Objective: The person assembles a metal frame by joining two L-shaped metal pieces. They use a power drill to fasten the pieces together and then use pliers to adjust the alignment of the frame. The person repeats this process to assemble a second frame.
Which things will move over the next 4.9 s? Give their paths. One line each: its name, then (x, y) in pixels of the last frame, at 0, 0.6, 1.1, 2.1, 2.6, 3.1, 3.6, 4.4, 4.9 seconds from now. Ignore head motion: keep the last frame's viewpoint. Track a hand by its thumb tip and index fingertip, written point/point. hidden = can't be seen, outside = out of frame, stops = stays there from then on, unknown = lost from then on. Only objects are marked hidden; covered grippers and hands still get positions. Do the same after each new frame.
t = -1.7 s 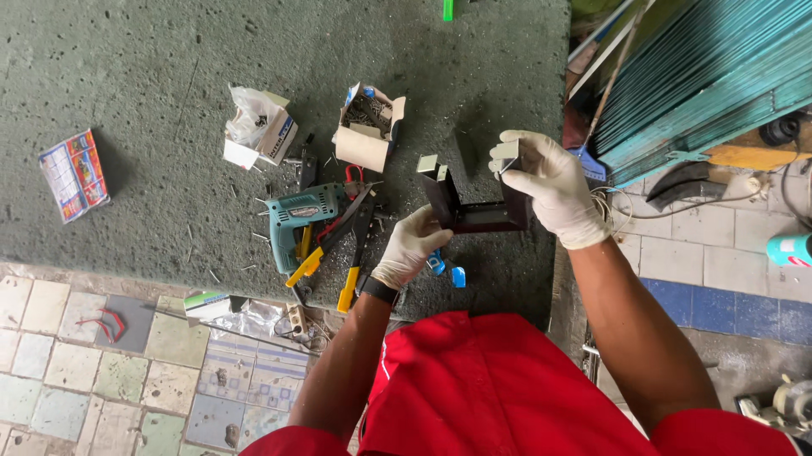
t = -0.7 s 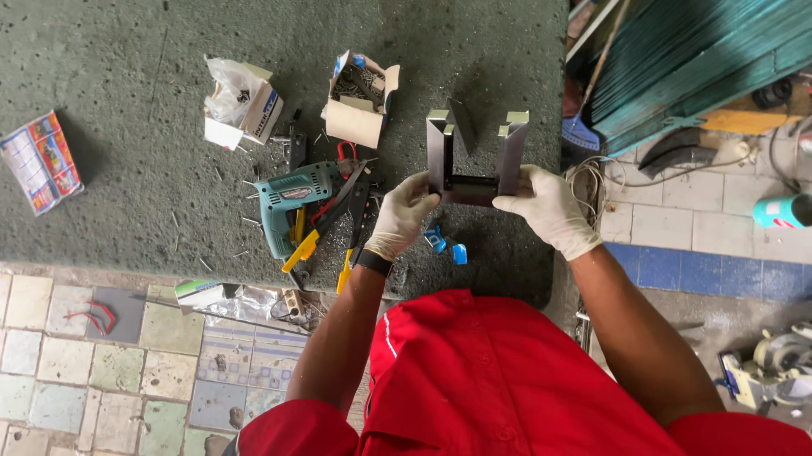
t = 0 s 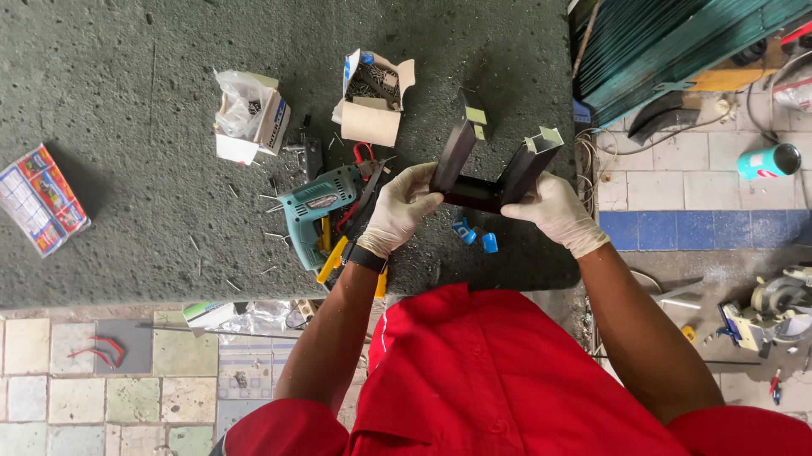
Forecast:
dark mitred metal frame: (463, 190) (448, 204) (459, 202) (425, 209) (482, 181) (485, 201) (469, 197) (470, 199) (475, 193)
short dark mitred metal piece: (529, 165) (520, 190) (502, 205) (519, 188) (528, 180) (507, 232) (493, 242) (497, 240) (514, 230)
teal power drill: (317, 203) (317, 203) (320, 198) (295, 210) (331, 217) (441, 229) (468, 231) (474, 227) (495, 208)
left hand: (448, 207)/(439, 176) (433, 219)/(430, 186) (326, 226)/(281, 203) (304, 233)/(278, 230) (340, 244)/(313, 225) (439, 269)/(430, 210) (464, 267)/(457, 218) (468, 264)/(464, 214) (485, 234)/(482, 201)
right hand: (502, 219)/(510, 193) (481, 239)/(497, 214) (482, 231)/(501, 221) (427, 210)/(432, 179) (492, 198)/(511, 192) (491, 232)/(511, 218) (494, 231)/(506, 219) (498, 229)/(509, 226) (499, 239)/(511, 218)

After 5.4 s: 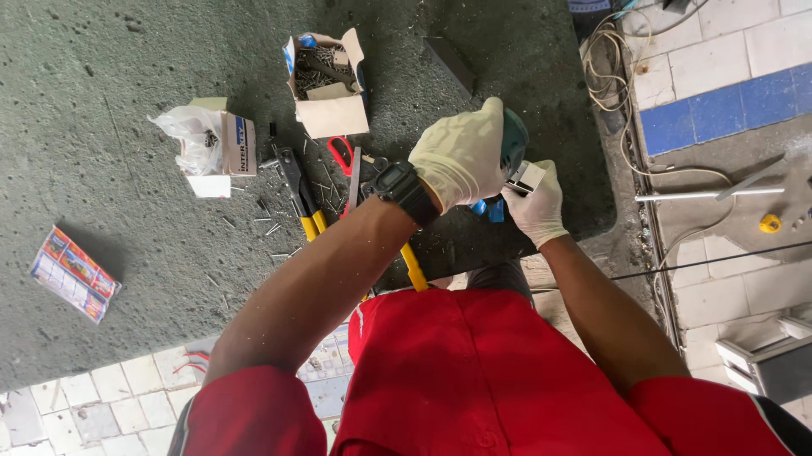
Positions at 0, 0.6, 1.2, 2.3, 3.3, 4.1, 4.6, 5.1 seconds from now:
dark mitred metal frame: hidden hidden (467, 159) (419, 174) (377, 184) (402, 221) (410, 228) (410, 231)
short dark mitred metal piece: (450, 66) (450, 66) (450, 66) (450, 66) (445, 57) (470, 117) (461, 127) (460, 140)
short dark mitred metal piece: (525, 177) (528, 177) (519, 143) (473, 150) (485, 165) stops
teal power drill: (510, 142) (499, 150) (324, 221) (297, 220) stops
left hand: (501, 176)/(492, 135) (495, 184)/(482, 148) (316, 238)/(320, 217) (426, 182)/(413, 180) (384, 202)/(359, 193) (411, 194)/(415, 178) (402, 202)/(403, 166) (402, 208)/(394, 168)
right hand: (506, 191)/(524, 182) (511, 192)/(518, 184) (502, 178)/(525, 175) (454, 193)/(459, 188) (450, 111)/(441, 87) (490, 114)/(493, 90) (485, 163)/(491, 121) (481, 178)/(490, 139)

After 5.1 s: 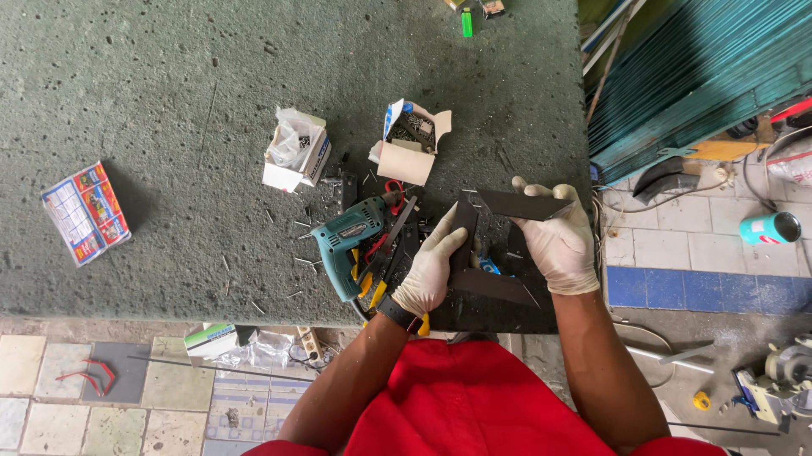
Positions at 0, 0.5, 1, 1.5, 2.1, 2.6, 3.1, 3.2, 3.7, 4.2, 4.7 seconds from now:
dark mitred metal frame: (461, 262) (461, 262) (452, 260) (452, 264) (443, 185) (424, 201) (420, 205) (422, 203) (433, 208) (435, 220) (443, 216)
short dark mitred metal piece: (524, 205) (518, 214) (509, 220) (527, 241) (511, 183) (496, 210) (505, 218) (507, 215) (511, 217) (514, 225) (515, 235)
left hand: (465, 240)/(464, 211) (466, 242)/(467, 209) (463, 248)/(465, 220) (466, 252)/(480, 243) (454, 234)/(442, 173) (445, 179)/(431, 188) (442, 184)/(420, 186) (440, 179)/(419, 182) (448, 191)/(429, 195) (443, 202)/(429, 202) (453, 216)/(446, 188)
right hand: (542, 231)/(559, 204) (533, 242)/(555, 216) (513, 244)/(518, 217) (494, 268)/(490, 227) (488, 221)/(481, 207) (494, 219)/(480, 189) (490, 232)/(490, 203) (491, 229)/(491, 205) (483, 223)/(497, 209) (465, 254)/(488, 227) (466, 257)/(481, 234)

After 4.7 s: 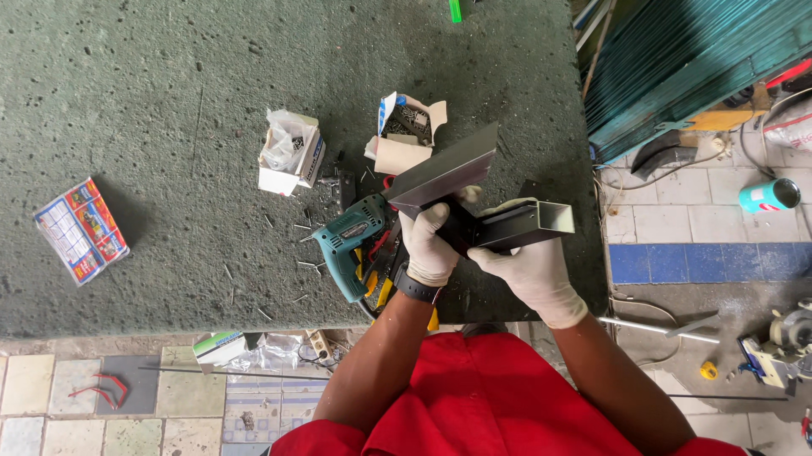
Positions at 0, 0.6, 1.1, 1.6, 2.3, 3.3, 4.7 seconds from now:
dark mitred metal frame: (444, 210) (454, 212) (458, 210) (456, 212) (457, 222) stops
short dark mitred metal piece: (520, 225) (496, 225) stops
yellow-handled rivet pliers: (433, 319) (416, 253) (421, 258) (414, 259) (448, 266) (449, 262) (454, 259)
left hand: (455, 210)/(446, 181) (435, 269)/(401, 243) (434, 271)/(402, 238) (426, 246)/(411, 245) (462, 271)/(455, 267) (462, 267)/(460, 266) (466, 283)/(455, 288)
right hand: (471, 251)/(484, 226) (476, 243)/(494, 218) (475, 242)/(491, 221) (476, 235)/(491, 222) (481, 242)/(489, 225) stops

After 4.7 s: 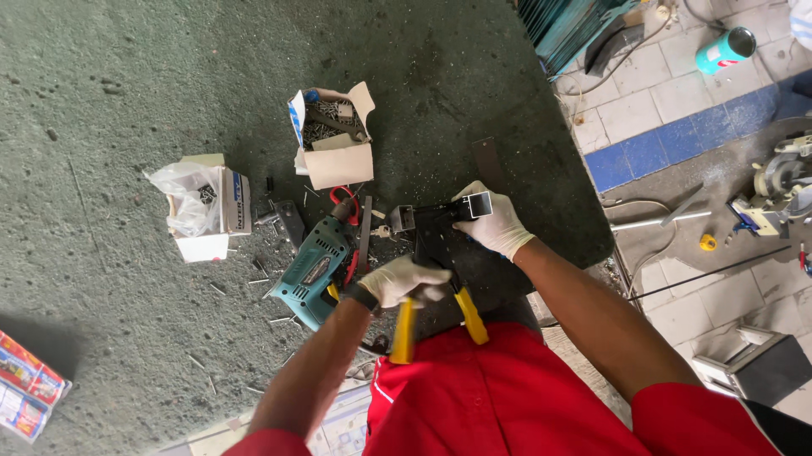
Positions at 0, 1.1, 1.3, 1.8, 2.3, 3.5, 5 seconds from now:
dark mitred metal frame: (426, 215) (426, 213) (425, 212) (413, 206) (414, 216) (380, 211) (380, 211)
short dark mitred metal piece: (473, 206) (474, 205) (472, 205) (468, 183) (468, 182) (461, 181) (461, 181)
teal power drill: (312, 270) (312, 270) (312, 270) (312, 270) (312, 270) (312, 270) (306, 291)
yellow-handled rivet pliers: (435, 263) (433, 263) (431, 267) (392, 295) (382, 295) (308, 344) (290, 360)
left hand: (457, 285)/(447, 291) (457, 264)/(454, 271) (459, 267)/(454, 276) (418, 299)/(416, 300) (405, 298)/(398, 297) (349, 367)/(334, 352) (311, 363)/(302, 351)
right hand: (453, 233)/(461, 207) (451, 233)/(463, 207) (452, 234)/(461, 204) (446, 229)/(463, 192) (459, 229)/(472, 191) (364, 239)/(360, 235) (282, 239)/(285, 219)

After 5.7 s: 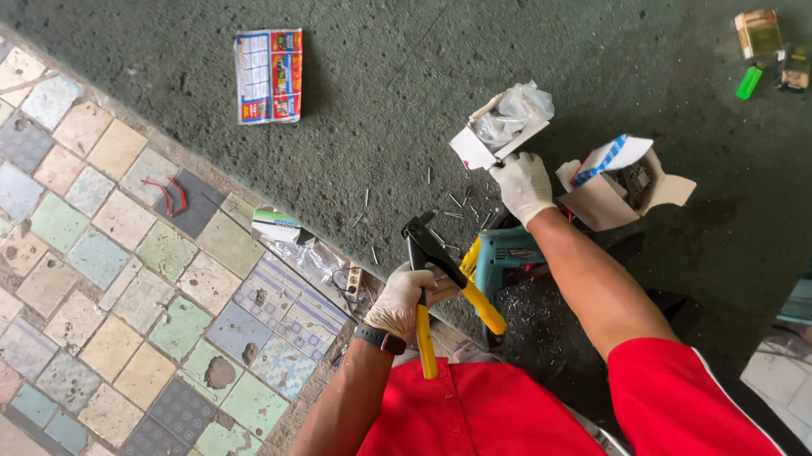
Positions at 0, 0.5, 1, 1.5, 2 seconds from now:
yellow-handled rivet pliers: (430, 256) (443, 247) (463, 259) (469, 269) (450, 248)
small metal rivet: hidden (477, 186) (483, 208) (499, 222) hidden
left hand: (443, 293)/(447, 267) (461, 263)/(447, 270) (483, 283)/(467, 287) (493, 283)/(483, 285) (461, 254)/(452, 249)
right hand: (499, 174)/(496, 180) (497, 177)/(497, 177) (507, 198)/(509, 200) (501, 227)/(505, 218) (484, 275)/(487, 249)

